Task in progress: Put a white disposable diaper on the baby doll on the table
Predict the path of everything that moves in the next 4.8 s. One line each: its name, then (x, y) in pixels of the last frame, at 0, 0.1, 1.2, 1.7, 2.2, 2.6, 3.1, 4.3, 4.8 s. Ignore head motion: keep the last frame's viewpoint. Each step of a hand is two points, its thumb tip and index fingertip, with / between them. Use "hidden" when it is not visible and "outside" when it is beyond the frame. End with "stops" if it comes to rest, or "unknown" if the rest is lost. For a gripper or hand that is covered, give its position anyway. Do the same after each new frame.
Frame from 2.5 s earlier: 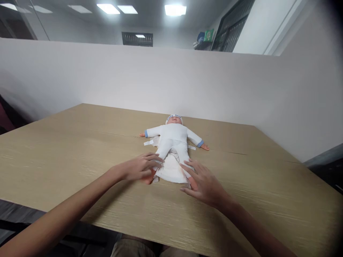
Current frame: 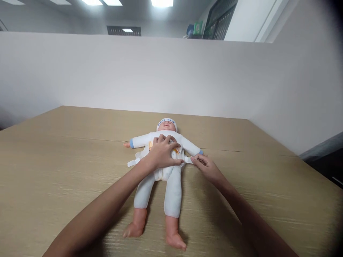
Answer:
white disposable diaper: (166, 165) (166, 165) (163, 162) (158, 160) (157, 161) (161, 162) stops
left hand: (183, 161)/(181, 147) (183, 162)/(181, 147) (160, 151)/(161, 135) (139, 158)/(134, 156) (136, 149)/(127, 157) (160, 140)/(155, 148) (155, 141)/(152, 146) (162, 176)/(150, 177) (158, 175)/(154, 175)
right hand: (190, 157)/(194, 166) (189, 154)/(194, 163) (178, 164)/(173, 149) (152, 148)/(151, 147) (150, 150)/(151, 142) (153, 147)/(152, 136) (157, 142)/(156, 135) (166, 179)/(169, 183) (162, 185)/(164, 181)

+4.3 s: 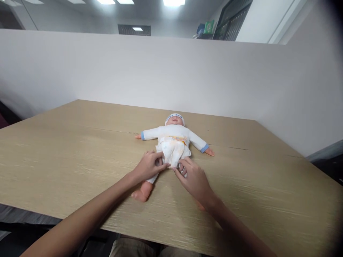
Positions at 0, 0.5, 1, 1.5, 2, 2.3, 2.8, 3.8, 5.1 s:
left hand: (171, 164)/(161, 165) (168, 163)/(164, 163) (167, 163)/(162, 164) (167, 164)/(161, 159) (166, 164)/(162, 157) (168, 161)/(167, 160) (169, 163)/(168, 159) (169, 163)/(169, 160) (168, 162)/(170, 156)
right hand: (175, 167)/(178, 170) (171, 172)/(173, 169) (171, 172)/(173, 169) (176, 165)/(182, 162) (178, 166)/(180, 166) (176, 166)/(178, 171) (174, 167)/(177, 170) (173, 167)/(173, 167) (175, 165)/(175, 166)

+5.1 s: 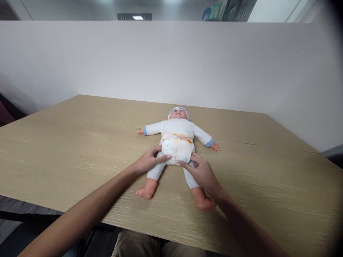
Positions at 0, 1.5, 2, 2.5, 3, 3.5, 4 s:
baby doll in white outfit: (177, 132) (200, 168) outside outside outside outside outside
white disposable diaper: (177, 149) (215, 200) (215, 200) (215, 200) outside outside outside
left hand: (173, 157)/(175, 151) (164, 164)/(155, 154) outside outside outside outside outside
right hand: (180, 160)/(180, 161) (216, 151)/(209, 138) outside unknown

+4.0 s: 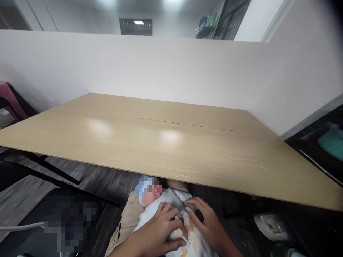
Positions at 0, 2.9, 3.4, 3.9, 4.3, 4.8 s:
baby doll in white outfit: (167, 221) (160, 222) (159, 221) (159, 223) (158, 224) (150, 226)
white disposable diaper: (191, 238) (179, 183) (181, 185) (185, 189) stops
left hand: (187, 246)/(187, 236) (204, 253)/(201, 247) (205, 251)/(203, 245) (205, 252)/(202, 245) outside/(207, 253) outside
right hand: (189, 208)/(185, 205) (178, 197)/(176, 190) unknown

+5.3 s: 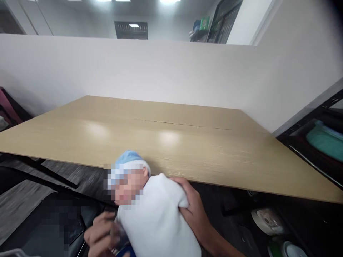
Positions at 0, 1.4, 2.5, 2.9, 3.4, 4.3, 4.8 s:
baby doll in white outfit: (161, 225) (179, 159) (176, 119) stops
right hand: (177, 202)/(168, 182) (201, 156)/(204, 156) (194, 123)/(196, 117) (196, 124)/(198, 117) (196, 123)/(196, 120) (204, 123)/(201, 123) (204, 123)/(202, 123)

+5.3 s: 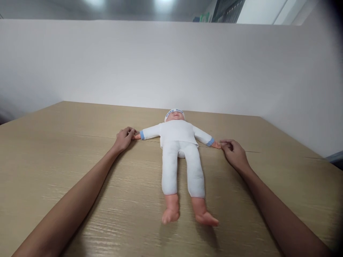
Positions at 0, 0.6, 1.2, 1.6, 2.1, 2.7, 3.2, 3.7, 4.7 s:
left hand: (134, 129)/(136, 133) (138, 134)/(137, 132) (141, 137)/(141, 131) (143, 138)/(142, 132) (143, 138)/(141, 131) outside outside outside outside
right hand: (223, 144)/(221, 142) (223, 146)/(220, 145) (222, 146)/(220, 144) (215, 144)/(213, 141) (217, 146)/(214, 139) outside/(279, 237) outside outside outside

